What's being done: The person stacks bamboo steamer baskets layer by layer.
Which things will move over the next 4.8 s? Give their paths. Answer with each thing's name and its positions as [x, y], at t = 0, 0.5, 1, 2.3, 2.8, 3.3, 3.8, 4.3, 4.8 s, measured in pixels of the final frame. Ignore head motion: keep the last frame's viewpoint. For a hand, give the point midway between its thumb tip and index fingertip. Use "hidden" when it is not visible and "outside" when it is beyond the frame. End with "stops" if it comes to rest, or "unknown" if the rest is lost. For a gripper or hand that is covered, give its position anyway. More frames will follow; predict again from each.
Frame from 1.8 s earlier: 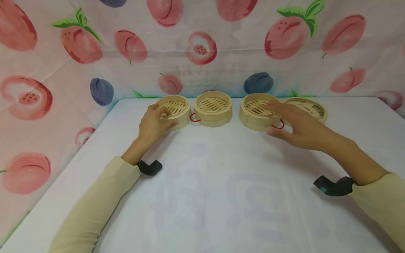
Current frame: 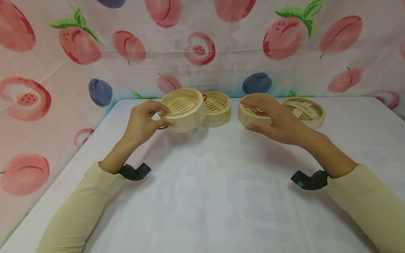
bamboo steamer basket with red handles: [183, 110] [196, 117] [207, 123] [228, 145] stops
left hand: [172, 118] [183, 126] [192, 135] [211, 150] [212, 152] [212, 152] [212, 152] [211, 151] [206, 138]
right hand: [245, 117] [240, 121] [238, 119] [252, 149] stops

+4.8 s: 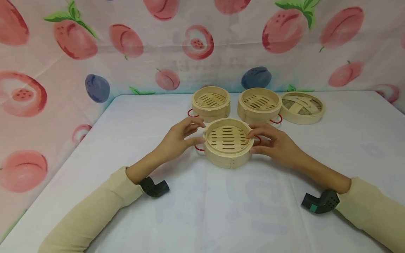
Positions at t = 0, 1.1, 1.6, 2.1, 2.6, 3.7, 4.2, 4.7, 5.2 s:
bamboo steamer basket with red handles: [211, 103] [211, 103] [211, 102] [211, 103] [211, 102] [210, 103] [207, 101] [205, 96] [204, 90]
left hand: [205, 133] [197, 104] [201, 105] [204, 106] [206, 108] [205, 110] [202, 107] [198, 101] [196, 96]
right hand: [250, 144] [250, 144] [251, 143] [252, 140] [252, 138] [255, 133] stops

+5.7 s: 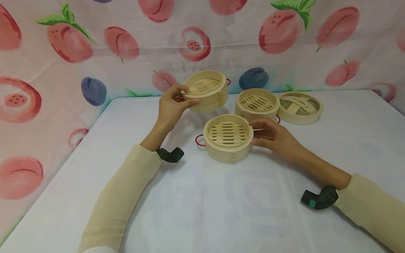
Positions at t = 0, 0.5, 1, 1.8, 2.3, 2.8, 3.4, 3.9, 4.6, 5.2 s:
bamboo steamer basket with red handles: [228, 138] [228, 138] [228, 141] [228, 144] [229, 146] [229, 148] [229, 150] stops
bamboo steamer basket with red handles: [206, 91] [207, 98] [212, 105] [219, 114] [221, 115] [223, 118] [227, 121] [227, 122] stops
left hand: [195, 97] [196, 104] [198, 112] [204, 120] [206, 121] [208, 123] [211, 125] [212, 126] [217, 130] [214, 130]
right hand: [251, 133] [251, 133] [252, 133] [253, 130] [254, 126] stops

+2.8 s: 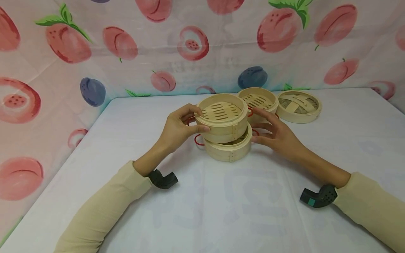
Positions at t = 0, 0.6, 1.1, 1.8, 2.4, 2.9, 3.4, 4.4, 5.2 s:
bamboo steamer basket with red handles: [222, 117] [226, 120] [226, 121] stops
left hand: [206, 122] [210, 125] [211, 126] [216, 129] [213, 129] [206, 127] [205, 124] [207, 128] [211, 130]

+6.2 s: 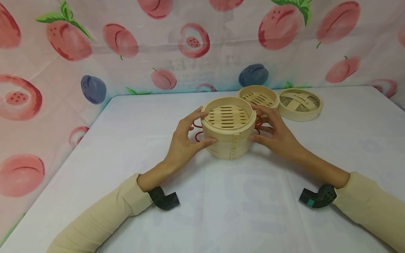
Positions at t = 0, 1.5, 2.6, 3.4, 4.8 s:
right hand: [252, 122] [252, 123] [258, 113] [268, 109] [271, 102]

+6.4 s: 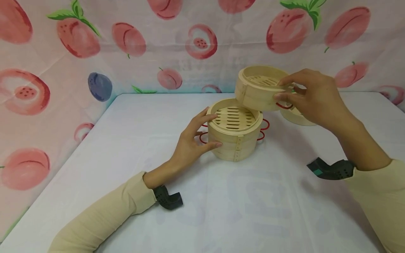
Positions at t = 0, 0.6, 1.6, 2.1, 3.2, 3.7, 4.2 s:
bamboo steamer basket with red handles: [264, 88] [261, 89] [255, 93] [251, 95] [246, 99] [241, 100] [240, 101]
right hand: [279, 94] [275, 95] [269, 99] [265, 101] [259, 103] [254, 104] [251, 107]

